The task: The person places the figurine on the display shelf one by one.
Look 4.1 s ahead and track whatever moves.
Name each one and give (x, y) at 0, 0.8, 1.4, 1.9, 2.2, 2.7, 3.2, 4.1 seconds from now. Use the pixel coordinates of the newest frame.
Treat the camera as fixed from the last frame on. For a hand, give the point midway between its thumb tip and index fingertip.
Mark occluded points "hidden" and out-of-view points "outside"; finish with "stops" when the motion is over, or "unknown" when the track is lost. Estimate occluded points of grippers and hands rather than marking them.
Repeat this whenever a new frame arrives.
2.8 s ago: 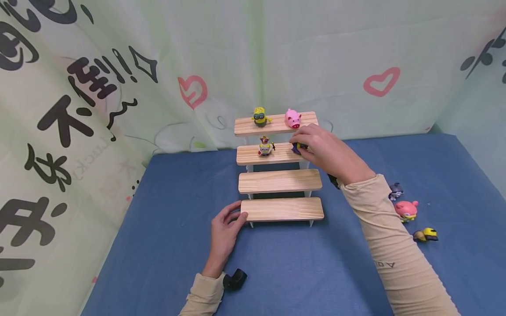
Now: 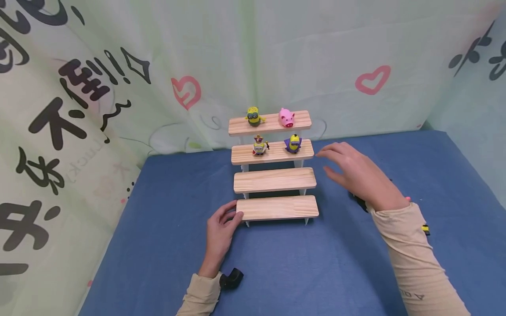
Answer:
right hand: (326, 165) (341, 175) (350, 181) (356, 184) (357, 186) stops

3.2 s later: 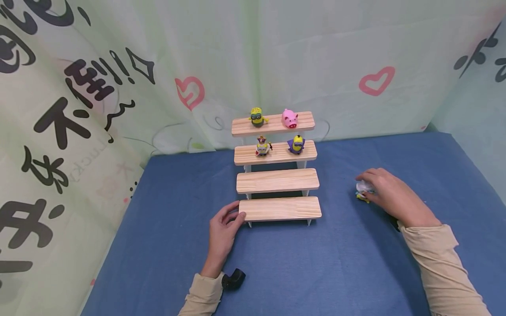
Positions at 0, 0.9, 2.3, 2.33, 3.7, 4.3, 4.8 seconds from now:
yellow figurine with white fluffy hat: (364, 190) (363, 191) (351, 183) (350, 183) (324, 175) (307, 176) (295, 175)
right hand: (363, 187) (362, 189) (349, 183) (349, 183) (325, 175) (308, 177) (296, 176)

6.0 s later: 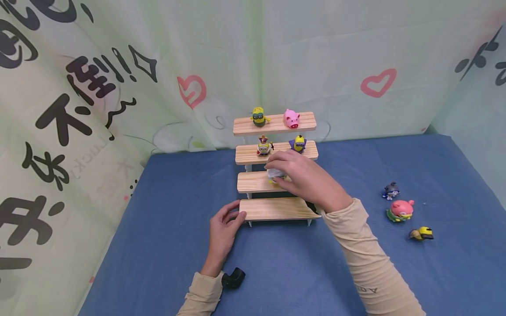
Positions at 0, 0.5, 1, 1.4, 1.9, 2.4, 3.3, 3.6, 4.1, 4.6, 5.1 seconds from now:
right hand: (277, 176) (273, 172) (273, 172) (276, 170) (286, 170) (300, 172) (324, 179) (331, 181) (342, 184) (355, 190) (368, 194)

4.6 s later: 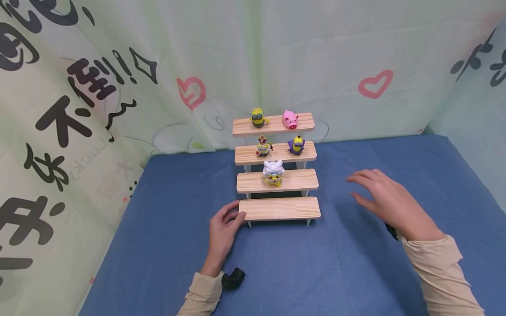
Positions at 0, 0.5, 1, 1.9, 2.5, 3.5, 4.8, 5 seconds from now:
pink figurine with green outfit: hidden hidden hidden (395, 210) (396, 209) (385, 203) (356, 186) (351, 186)
right hand: (354, 190) (366, 194) (375, 198) (389, 205) (393, 209) (383, 202) (356, 188) (352, 187)

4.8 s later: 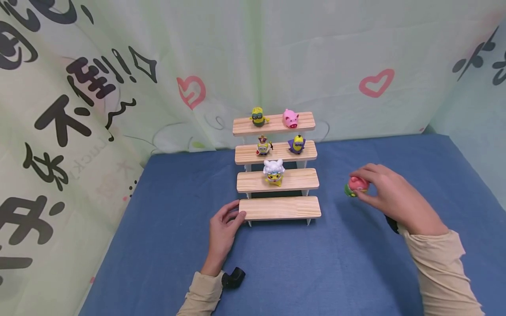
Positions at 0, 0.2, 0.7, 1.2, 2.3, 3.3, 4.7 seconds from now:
pink figurine with green outfit: (357, 186) (352, 185) (342, 182) (331, 178) (310, 174) (304, 171) (305, 170)
right hand: (356, 188) (352, 187) (344, 184) (332, 180) (312, 173) (303, 170) (316, 171)

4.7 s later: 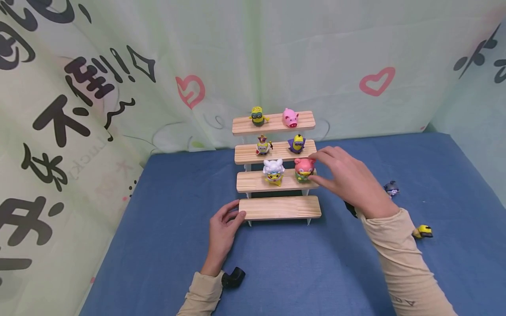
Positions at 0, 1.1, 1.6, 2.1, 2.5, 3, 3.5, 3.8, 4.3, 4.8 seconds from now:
right hand: (316, 171) (345, 177) (354, 179) (362, 179) (368, 179) (375, 182) (383, 184) (387, 185) stops

